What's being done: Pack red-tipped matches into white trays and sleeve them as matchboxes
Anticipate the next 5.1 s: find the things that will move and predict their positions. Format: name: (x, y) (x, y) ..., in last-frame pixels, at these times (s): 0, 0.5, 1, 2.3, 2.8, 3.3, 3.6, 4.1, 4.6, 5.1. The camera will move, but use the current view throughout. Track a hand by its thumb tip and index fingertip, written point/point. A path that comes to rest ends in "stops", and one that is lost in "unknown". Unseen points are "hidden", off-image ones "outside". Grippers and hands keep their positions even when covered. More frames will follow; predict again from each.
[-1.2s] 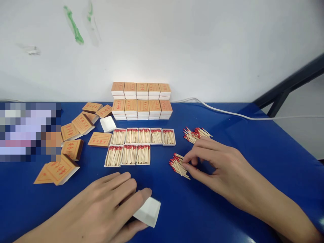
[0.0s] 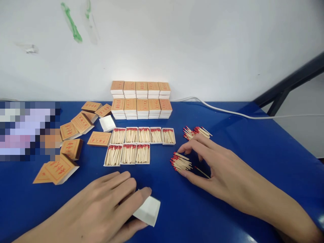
red-tipped match: (202, 172) (200, 171) (183, 150) hidden hidden hidden hidden hidden hidden hidden
red-tipped match: hidden hidden hidden hidden (193, 142) (184, 163) hidden hidden hidden hidden
red-tipped match: hidden hidden hidden hidden hidden hidden hidden (185, 151) (184, 163) (183, 164)
left hand: (146, 212)/(152, 191) (146, 213)/(152, 190) (147, 214)/(153, 193) (146, 217)/(153, 192) (147, 215)/(152, 191) (150, 219)/(154, 192) (146, 217)/(153, 191) stops
right hand: (180, 166)/(180, 157) (203, 170)/(207, 169) (189, 148)/(185, 152) (196, 142)/(194, 142) (195, 141)/(195, 144) (184, 159)/(185, 164) (189, 151)/(188, 157) (190, 149)/(190, 155) (185, 157)/(184, 165) (204, 153)/(204, 155)

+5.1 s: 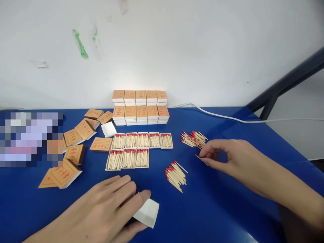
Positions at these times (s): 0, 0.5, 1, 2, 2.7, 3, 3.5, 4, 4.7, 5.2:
red-tipped match: (201, 160) (180, 165) hidden hidden hidden hidden hidden hidden hidden hidden
red-tipped match: hidden hidden hidden hidden (188, 143) (188, 146) (182, 165) hidden hidden hidden
red-tipped match: hidden hidden hidden hidden hidden hidden hidden (189, 143) (184, 158) (183, 167)
right hand: (201, 156)/(201, 159) (182, 162)/(182, 167) (188, 155)/(183, 156) (183, 159)/(184, 166) (191, 145)/(187, 144) (192, 145)/(190, 147) (183, 160)/(183, 165) (194, 144)/(192, 144) (189, 159)/(191, 165) (187, 163)/(187, 168)

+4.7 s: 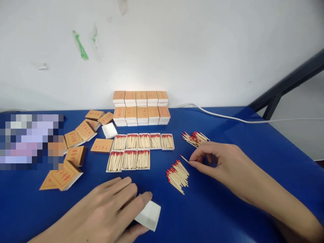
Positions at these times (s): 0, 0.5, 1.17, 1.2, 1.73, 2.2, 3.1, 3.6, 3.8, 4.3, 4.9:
red-tipped match: (186, 160) (185, 169) (185, 169) (185, 169) (185, 169) hidden hidden hidden hidden hidden hidden
red-tipped match: hidden hidden hidden hidden (192, 147) (185, 158) hidden hidden hidden hidden hidden
red-tipped match: hidden hidden hidden hidden hidden hidden hidden hidden (194, 147) (187, 157) (190, 156)
right hand: (191, 161)/(193, 167) (189, 165)/(189, 170) (194, 144)/(192, 144) (194, 144)/(193, 144) (194, 148)/(195, 151) (187, 156)/(189, 162) (194, 147)/(191, 148) (198, 147)/(197, 150) (199, 147)/(195, 148) (191, 157)/(186, 155) (194, 157)/(193, 156)

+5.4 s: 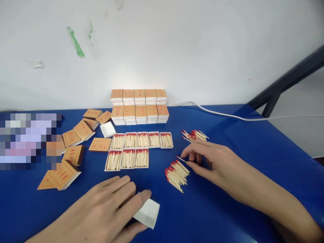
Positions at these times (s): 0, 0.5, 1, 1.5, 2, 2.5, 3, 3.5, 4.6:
red-tipped match: hidden hidden hidden hidden (182, 143) (187, 162) (183, 160) (181, 161) hidden
red-tipped match: hidden hidden hidden hidden (182, 142) (187, 160) (184, 155) stops
right hand: (185, 160)/(184, 162) (188, 164)/(189, 169) (193, 141)/(192, 141) (190, 139)/(187, 137) (186, 142)/(185, 144) (186, 158)/(190, 163) (185, 157)/(190, 164) (184, 155)/(189, 159) (185, 150)/(187, 152)

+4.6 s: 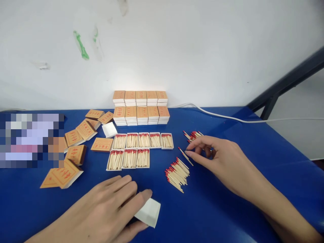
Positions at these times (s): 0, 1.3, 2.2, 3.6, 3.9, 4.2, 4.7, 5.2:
right hand: (186, 150)/(188, 153) (186, 158)/(186, 162) (183, 152)/(176, 156) (209, 139)/(209, 141) (206, 133)/(205, 133) (196, 132)/(200, 137) (197, 130)/(202, 137) (195, 137)/(198, 142)

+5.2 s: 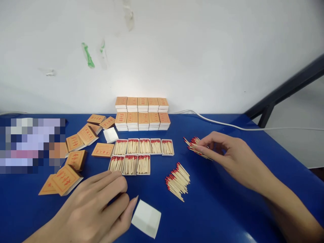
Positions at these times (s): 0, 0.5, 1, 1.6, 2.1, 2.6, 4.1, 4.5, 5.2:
red-tipped match: hidden (195, 149) (188, 164) hidden hidden hidden hidden hidden hidden
red-tipped match: hidden hidden hidden (194, 155) (190, 161) (185, 169) hidden hidden hidden
red-tipped match: hidden hidden hidden hidden hidden hidden (192, 155) (186, 171) hidden
left hand: (130, 190)/(123, 213) (130, 192)/(134, 202) (133, 197)/(131, 205) (141, 228)/(146, 190) (145, 213)/(150, 201) (143, 215)/(148, 202) (145, 216)/(148, 201) stops
right hand: (195, 144)/(198, 149) (193, 149)/(196, 155) (188, 161)/(191, 169) (197, 155)/(197, 158) (192, 160)/(193, 165) (185, 168)/(187, 177) (196, 156)/(195, 158) (185, 166)/(188, 173) (197, 153)/(193, 152)

